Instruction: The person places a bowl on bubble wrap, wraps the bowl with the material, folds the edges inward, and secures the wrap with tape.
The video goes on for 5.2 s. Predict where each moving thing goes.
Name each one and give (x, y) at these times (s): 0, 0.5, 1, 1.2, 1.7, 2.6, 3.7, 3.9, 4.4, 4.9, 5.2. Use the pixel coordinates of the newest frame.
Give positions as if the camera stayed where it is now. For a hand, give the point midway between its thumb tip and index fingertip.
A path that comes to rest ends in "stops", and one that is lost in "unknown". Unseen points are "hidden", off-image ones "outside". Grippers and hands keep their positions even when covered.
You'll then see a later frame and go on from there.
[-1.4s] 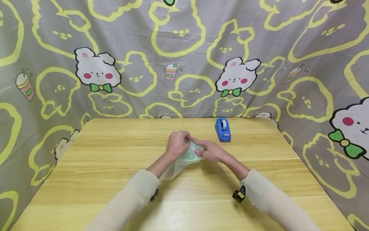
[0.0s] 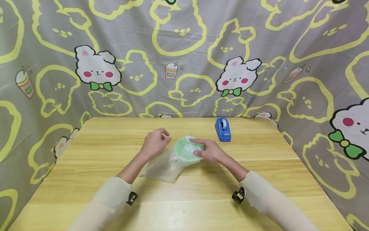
clear bubble wrap sheet: (175, 160) (174, 160) (175, 160) (175, 159) (181, 154) (187, 152) stops
left hand: (170, 139) (159, 159) (160, 161) (160, 159) (169, 145) (181, 145) (182, 144) (185, 140) stops

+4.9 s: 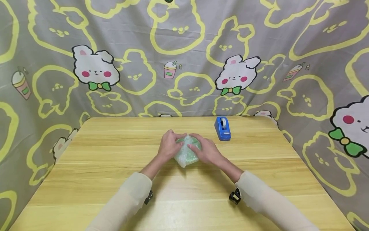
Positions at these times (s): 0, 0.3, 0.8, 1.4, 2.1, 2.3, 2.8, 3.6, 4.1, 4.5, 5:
left hand: (185, 140) (185, 140) (185, 139) (188, 138) (187, 147) (187, 148) (186, 148) (188, 151) stops

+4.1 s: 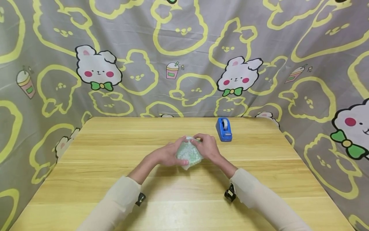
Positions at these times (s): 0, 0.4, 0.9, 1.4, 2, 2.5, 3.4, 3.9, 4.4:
right hand: (192, 140) (191, 139) (192, 139) (192, 138) (217, 123) (230, 129) (227, 135) (227, 134) (231, 128)

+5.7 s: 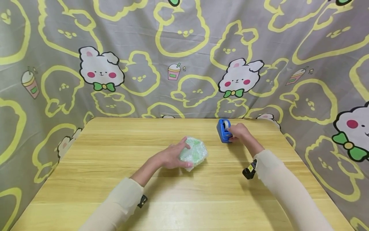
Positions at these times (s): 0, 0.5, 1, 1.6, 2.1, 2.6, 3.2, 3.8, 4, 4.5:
strip of clear tape: hidden (229, 131) (229, 135) (230, 137) (229, 138) (230, 139) (214, 137) (202, 133) (197, 133) (194, 136)
right hand: (232, 130) (231, 133) (234, 137) (232, 139) (231, 144) (233, 143) (214, 138) (201, 130) (196, 129) (193, 131)

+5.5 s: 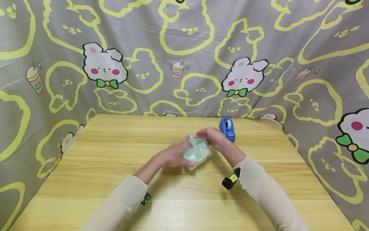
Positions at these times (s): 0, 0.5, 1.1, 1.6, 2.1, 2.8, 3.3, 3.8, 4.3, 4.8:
strip of clear tape: (195, 138) (194, 142) (193, 143) (193, 145) (193, 147) hidden hidden hidden hidden hidden
left hand: (195, 157) (195, 157) (195, 156) (193, 149) (193, 150) (193, 150) (196, 154) stops
right hand: (196, 135) (195, 143) (196, 142) (196, 147) (194, 148) (195, 140) stops

